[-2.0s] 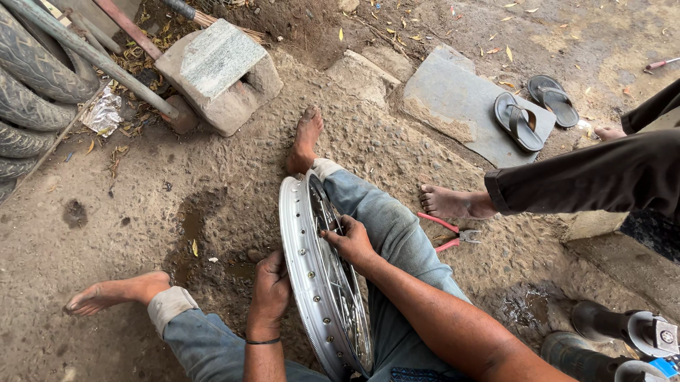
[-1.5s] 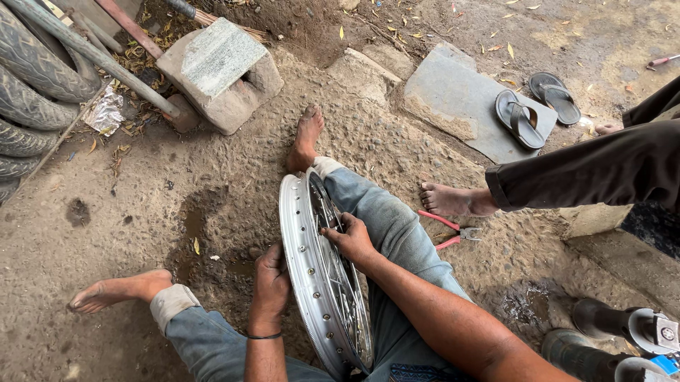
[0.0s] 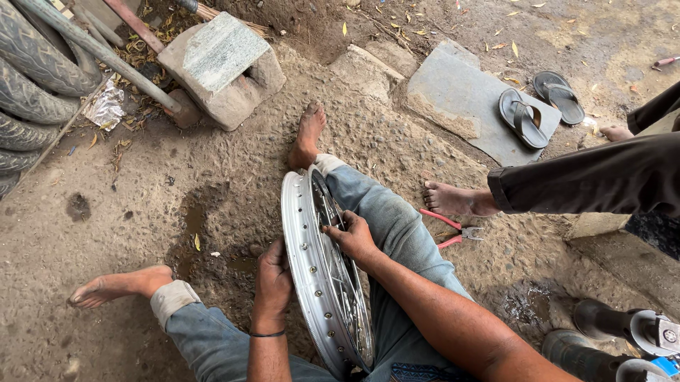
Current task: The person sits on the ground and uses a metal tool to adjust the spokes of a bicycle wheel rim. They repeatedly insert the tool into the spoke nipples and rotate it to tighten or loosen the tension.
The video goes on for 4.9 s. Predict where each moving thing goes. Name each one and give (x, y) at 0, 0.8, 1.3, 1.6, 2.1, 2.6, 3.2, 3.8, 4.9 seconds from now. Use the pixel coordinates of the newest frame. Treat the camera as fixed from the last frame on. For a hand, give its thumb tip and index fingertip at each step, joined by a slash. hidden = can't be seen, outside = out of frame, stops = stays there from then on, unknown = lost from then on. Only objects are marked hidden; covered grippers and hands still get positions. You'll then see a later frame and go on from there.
silver spoked wheel rim assembly: (327, 272) (327, 273) (325, 280) (325, 279) (326, 278) (326, 278) (325, 277) (304, 242) (305, 268)
small metal spoke wrench: (341, 221) (341, 221) (307, 243) (306, 238) (305, 235) (305, 235) (308, 236) (426, 162) hidden
left hand: (305, 254)/(303, 236) (298, 251)/(302, 236) (300, 248)/(301, 235) (299, 249)/(301, 236) (298, 248)/(300, 234) (301, 250)/(302, 237) (273, 238)/(281, 234) (272, 269)/(283, 264) (282, 283)/(291, 267)
right hand: (325, 228)/(331, 226) (325, 226)/(331, 224) (301, 257)/(306, 238) (298, 253)/(306, 232) (299, 249)/(303, 234) (300, 249)/(305, 237) (300, 245)/(307, 231) (412, 168)/(412, 164) (417, 207)/(418, 212)

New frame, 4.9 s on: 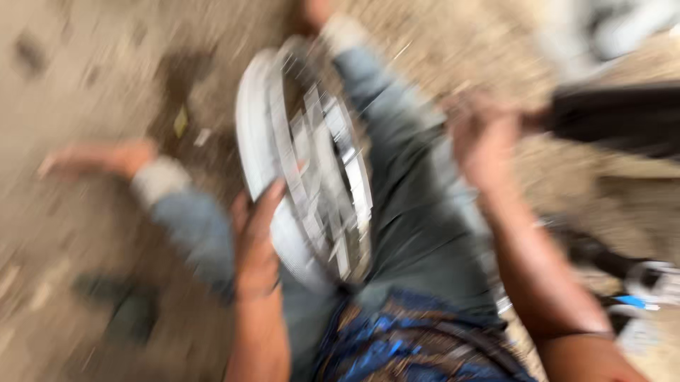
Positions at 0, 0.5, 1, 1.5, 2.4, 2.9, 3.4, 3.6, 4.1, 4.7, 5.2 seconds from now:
silver spoked wheel rim assembly: (303, 170) (319, 193) (323, 199) (327, 195) (322, 197) (320, 198) (327, 198) (323, 196) (327, 197) stops
small metal spoke wrench: hidden (331, 190) (353, 202) (314, 143) (319, 143) (352, 214) (327, 147) (349, 180) (355, 191) (353, 208) (354, 216)
left hand: (274, 184)/(287, 166) (289, 196)/(314, 176) (298, 199)/(323, 180) (295, 193)/(311, 177) (293, 192)/(309, 176) (292, 203)/(314, 179) (294, 195)/(310, 178) (294, 199)/(316, 178) (293, 199)/(317, 173) stops
right hand: (455, 110)/(453, 117) (345, 175)/(336, 183) (345, 207)/(346, 203) (308, 149)/(303, 152) (313, 154)/(310, 148) (334, 210)/(345, 202) (318, 161)/(316, 158) (340, 185)/(341, 179) (335, 203)/(342, 198) (332, 214)/(339, 205) (336, 219)/(337, 208)

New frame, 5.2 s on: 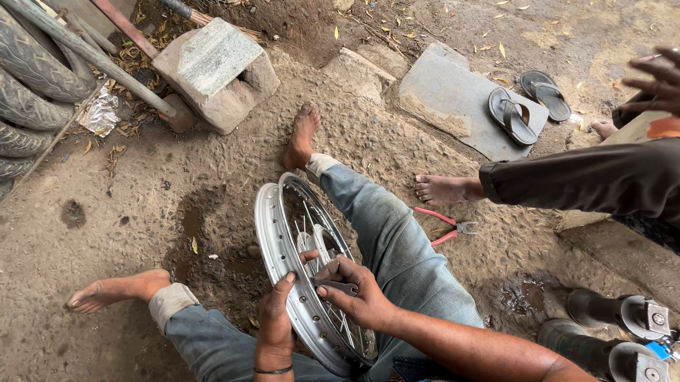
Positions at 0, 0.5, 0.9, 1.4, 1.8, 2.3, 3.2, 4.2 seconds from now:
small metal spoke wrench: (336, 285) (315, 233) (332, 260) (335, 285) (301, 238) (316, 243) (301, 243) (318, 251)
left hand: (288, 276)/(305, 256) (285, 278)/(294, 266) (287, 277)/(305, 257) (286, 279)/(306, 258) (282, 280)/(296, 267) (287, 279)/(302, 264) (284, 283)/(295, 269) (286, 282)/(302, 262)
right hand: (321, 289)/(321, 281) (299, 240)/(305, 233) (316, 274)/(326, 270) (318, 287)/(321, 279) (292, 248)/(293, 247) (308, 259)/(311, 254) (298, 256)/(297, 253) (309, 266)/(311, 263)

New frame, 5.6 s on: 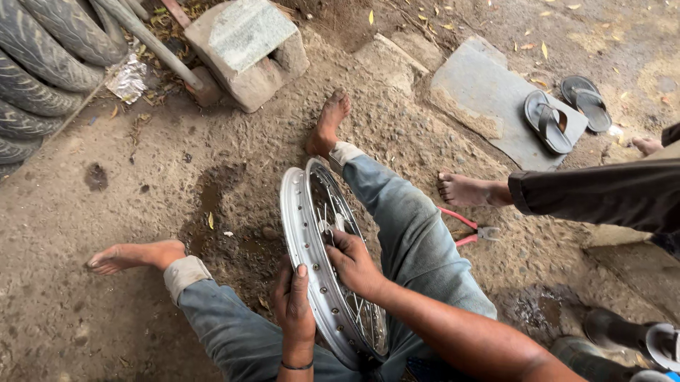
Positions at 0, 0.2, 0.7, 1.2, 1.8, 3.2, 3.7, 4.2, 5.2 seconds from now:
small metal spoke wrench: (335, 228) (336, 230) (293, 215) (297, 217) (300, 216) (299, 217) (300, 216) (300, 216) (306, 214)
left hand: (299, 268)/(305, 251) (296, 266)/(306, 257) (287, 273)/(300, 266) (311, 268)/(315, 266) (310, 269)/(312, 258) (313, 267)/(316, 260) stops
right hand: (326, 246)/(319, 246) (333, 235)/(326, 236) (296, 224)/(294, 212) (301, 223)/(301, 214) (303, 225)/(302, 213) (301, 221)/(302, 212) (302, 222)/(301, 211) (302, 222)/(302, 212) (306, 221)/(307, 211)

